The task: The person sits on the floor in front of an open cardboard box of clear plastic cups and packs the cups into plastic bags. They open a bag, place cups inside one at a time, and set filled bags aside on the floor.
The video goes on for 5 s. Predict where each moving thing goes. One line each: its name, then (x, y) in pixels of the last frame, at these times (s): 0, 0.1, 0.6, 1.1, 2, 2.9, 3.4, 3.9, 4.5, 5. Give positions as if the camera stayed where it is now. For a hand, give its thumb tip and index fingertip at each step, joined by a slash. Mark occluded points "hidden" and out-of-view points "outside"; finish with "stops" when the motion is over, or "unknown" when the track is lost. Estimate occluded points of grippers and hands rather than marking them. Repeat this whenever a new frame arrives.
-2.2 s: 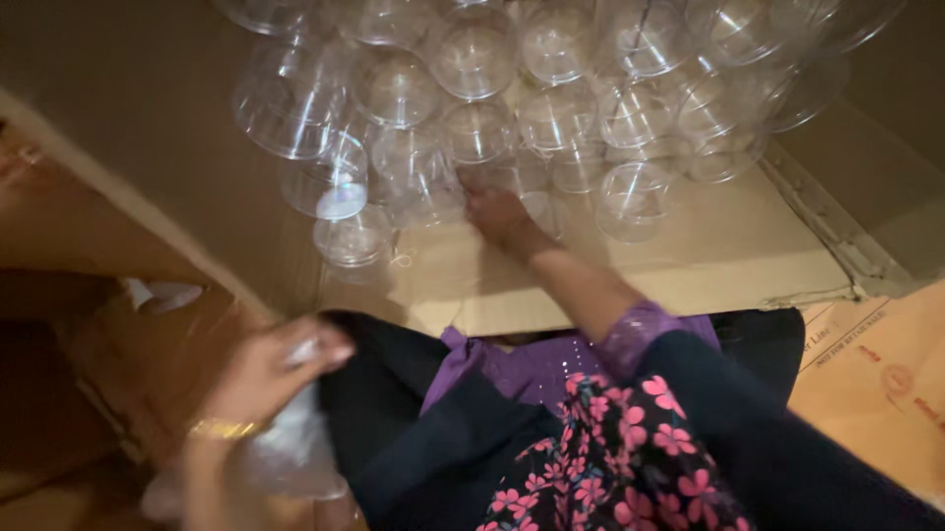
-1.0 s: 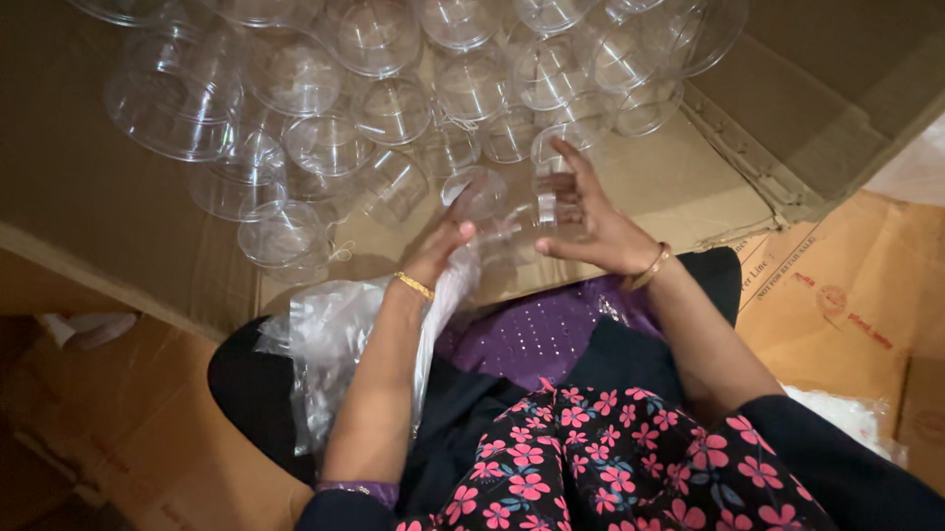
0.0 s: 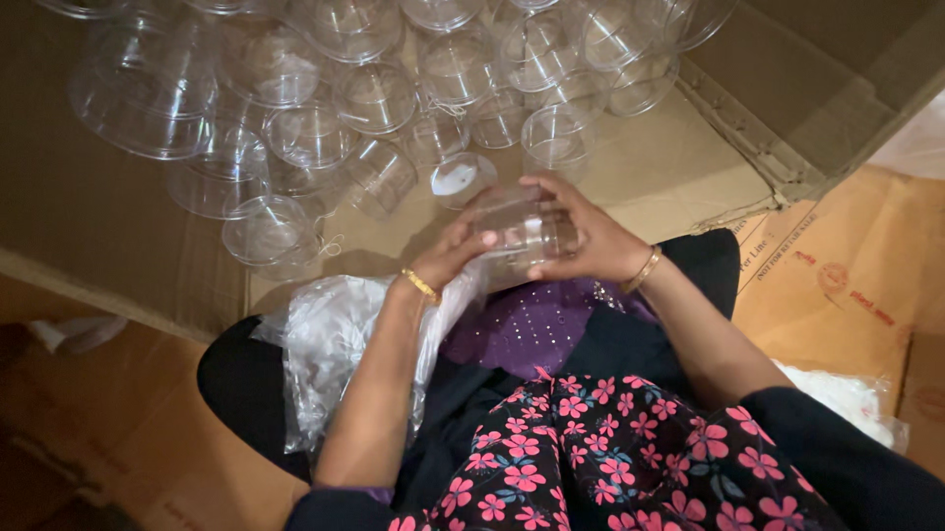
bunch of clear plastic bags: (347, 347) (347, 345) (383, 331) (383, 331) (450, 336) (431, 311) (559, 288) (560, 267) (574, 275) (427, 261)
clear plastic bag: hidden hidden hidden hidden (514, 265) (595, 265) (712, 301) outside outside outside
clear plastic cup: (527, 236) (532, 236) (542, 242) (553, 243) (594, 194) (572, 211) (757, 310) hidden hidden hidden
left hand: (493, 240)/(494, 192) (500, 242)/(496, 194) (557, 286)/(538, 188) (560, 292)/(542, 198) (520, 175)/(523, 182) (527, 207)/(526, 204) (617, 160)/(607, 151) (588, 97)/(607, 124) (582, 166)/(588, 178) (514, 150)/(507, 151)
right hand: (539, 277)/(526, 183) (543, 280)/(529, 185) (561, 267)/(550, 188) (567, 269)/(557, 189) (576, 191)/(570, 185) (603, 208)/(605, 192) (804, 227)/(782, 233) outside (632, 173)/(632, 183) (607, 122)/(608, 109)

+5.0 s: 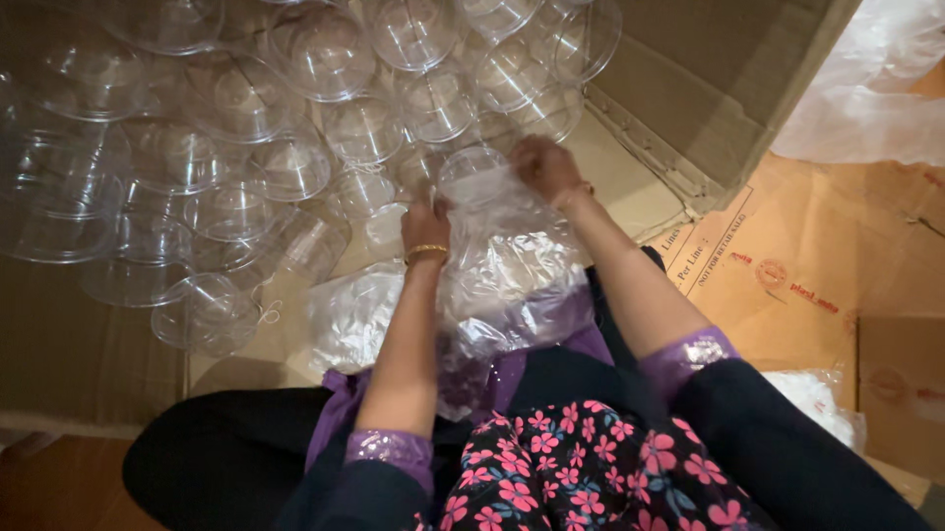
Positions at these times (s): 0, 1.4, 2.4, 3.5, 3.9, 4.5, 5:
bunch of clear plastic bags: (369, 317) (575, 312) (373, 322) (467, 308) (537, 302) (572, 267) (564, 265)
clear plastic bag: (509, 258) outside hidden hidden hidden hidden hidden
clear plastic bag: hidden hidden (418, 322) (504, 285) (619, 347) (930, 93) (875, 147)
clear plastic cup: (313, 245) (313, 245) (313, 245) (498, 244) (613, 284) hidden hidden
left hand: (442, 195)/(437, 196) (567, 174)/(611, 191) (334, 285)/(328, 274) (457, 249)/(458, 236) (571, 209)/(570, 201) (553, 158)/(586, 162) (563, 216)/(569, 209)
right hand: (520, 159)/(520, 146) (782, 150)/(775, 153) (433, 252)/(430, 240) (524, 245)/(525, 233) (639, 246)/(594, 249) (906, 49)/(905, 30) (601, 210)/(592, 201)

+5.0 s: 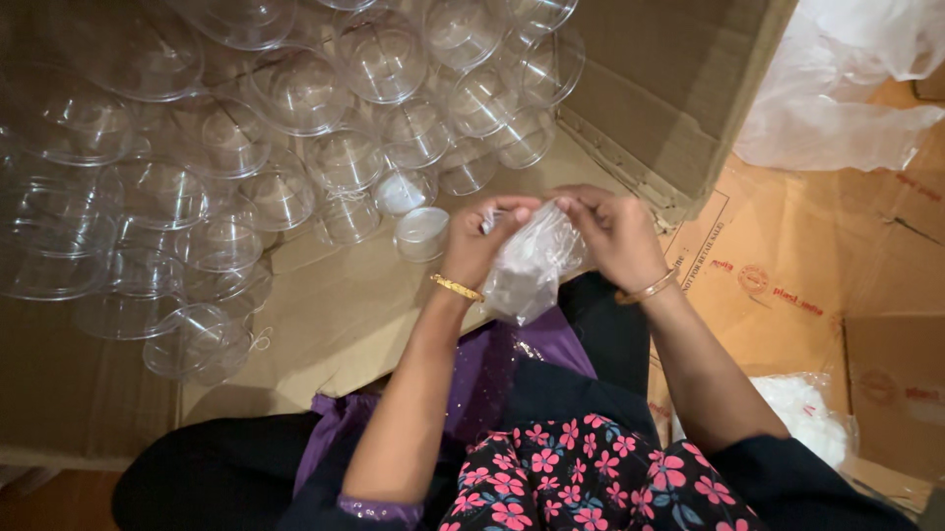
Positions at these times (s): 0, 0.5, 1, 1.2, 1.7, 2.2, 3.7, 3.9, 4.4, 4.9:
bunch of clear plastic bags: (529, 263) (497, 284) (389, 261) (386, 255) (385, 299) (319, 359) (370, 369) stops
clear plastic bag: hidden (514, 233) (435, 201) (425, 230) (435, 289) hidden hidden hidden hidden hidden
clear plastic cup: hidden hidden (403, 128) (404, 134) (431, 187) (400, 175) (438, 285) stops
left hand: (525, 214)/(533, 207) (456, 211)/(471, 220) (360, 138)/(362, 125) (372, 152)/(369, 133) (396, 226)/(397, 207) (313, 252)/(312, 227) (409, 248)/(412, 255) stops
right hand: (562, 207)/(553, 198) (537, 192)/(528, 198) (447, 103)/(431, 79) (459, 143)/(441, 116) (485, 197)/(476, 172) (436, 203)/(424, 150) (457, 308)/(460, 230) (453, 312)/(454, 238) (450, 313)/(446, 242) (452, 309)/(445, 239)

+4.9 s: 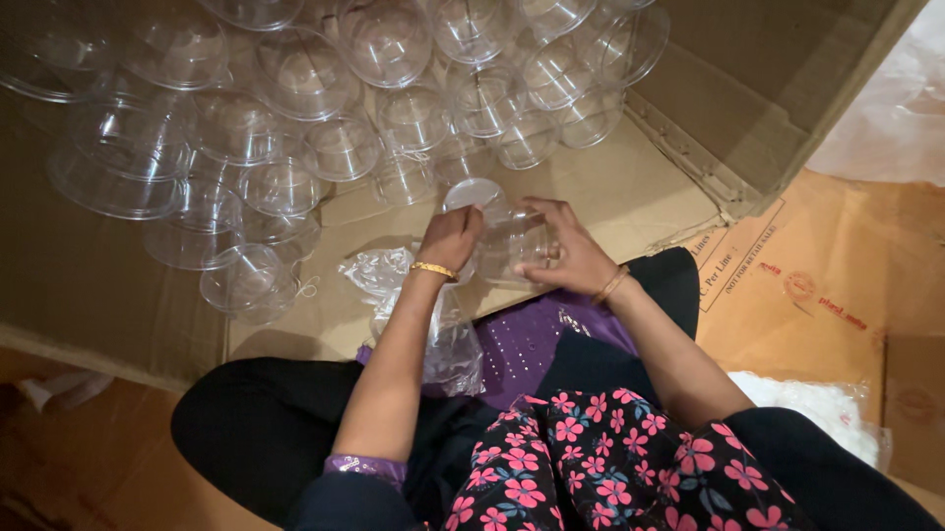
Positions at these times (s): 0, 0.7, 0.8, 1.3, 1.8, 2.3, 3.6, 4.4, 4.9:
bunch of clear plastic bags: (424, 324) (437, 317) (453, 307) (480, 254) (479, 251) (487, 260) (617, 270) (605, 207) (504, 163)
clear plastic bag: hidden hidden hidden hidden (578, 230) (593, 228) hidden (935, 102) hidden
clear plastic cup: (514, 243) (514, 231) (544, 185) (532, 149) (544, 182) (552, 204) hidden hidden hidden
clear plastic cup: hidden hidden hidden hidden hidden hidden hidden (481, 15) (500, 87)
left hand: (477, 215)/(473, 217) (483, 191)/(479, 198) (482, 183)/(478, 185) (488, 161)/(493, 157) (499, 160)/(488, 156) (495, 186)/(502, 188) (610, 159)/(631, 154) (495, 163)/(494, 168) (453, 107)/(452, 100)
right hand: (521, 272)/(522, 202) (513, 252)/(528, 197) (526, 217)/(561, 162) (538, 224)/(533, 214) (596, 117)/(600, 113) (567, 173)/(559, 164) unknown

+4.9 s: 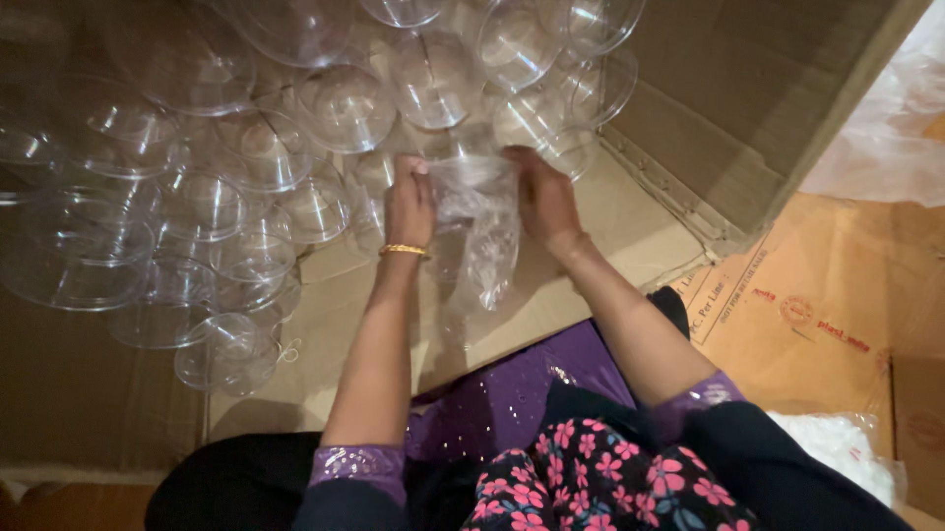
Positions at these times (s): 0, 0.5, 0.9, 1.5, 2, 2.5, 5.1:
bunch of clear plastic bags: (480, 221) (539, 248) (636, 326) outside hidden hidden hidden
clear plastic cup: (465, 155) (508, 195) (605, 273) hidden hidden hidden hidden
small cup with whitish base: (464, 256) (464, 256) (464, 256) (474, 258) (548, 329) (508, 276) hidden
left hand: (423, 168)/(423, 159) (469, 207)/(466, 206) (560, 205)/(554, 207) (498, 289)/(477, 255) (511, 319)/(519, 300) (80, 259)/outside unknown
right hand: (522, 170)/(508, 149) (532, 198)/(528, 192) (600, 242)/(575, 255) outside/(941, 43) (591, 295)/(582, 236) (521, 287)/(513, 248) unknown

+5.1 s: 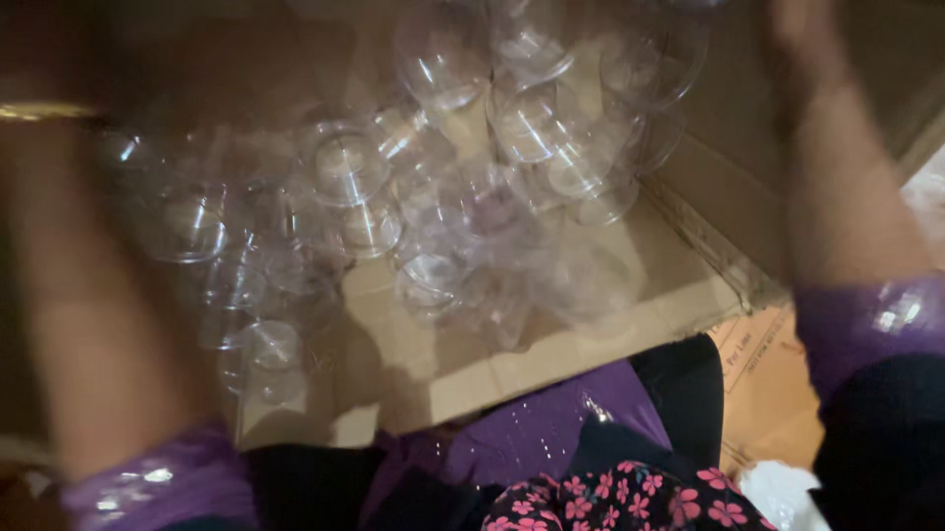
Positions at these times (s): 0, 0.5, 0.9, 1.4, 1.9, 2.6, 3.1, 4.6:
wide clear plastic cup: hidden hidden hidden (485, 33) (561, 374) stops
large clear plastic cup: hidden hidden hidden hidden hidden (518, 239) (488, 286) (518, 369)

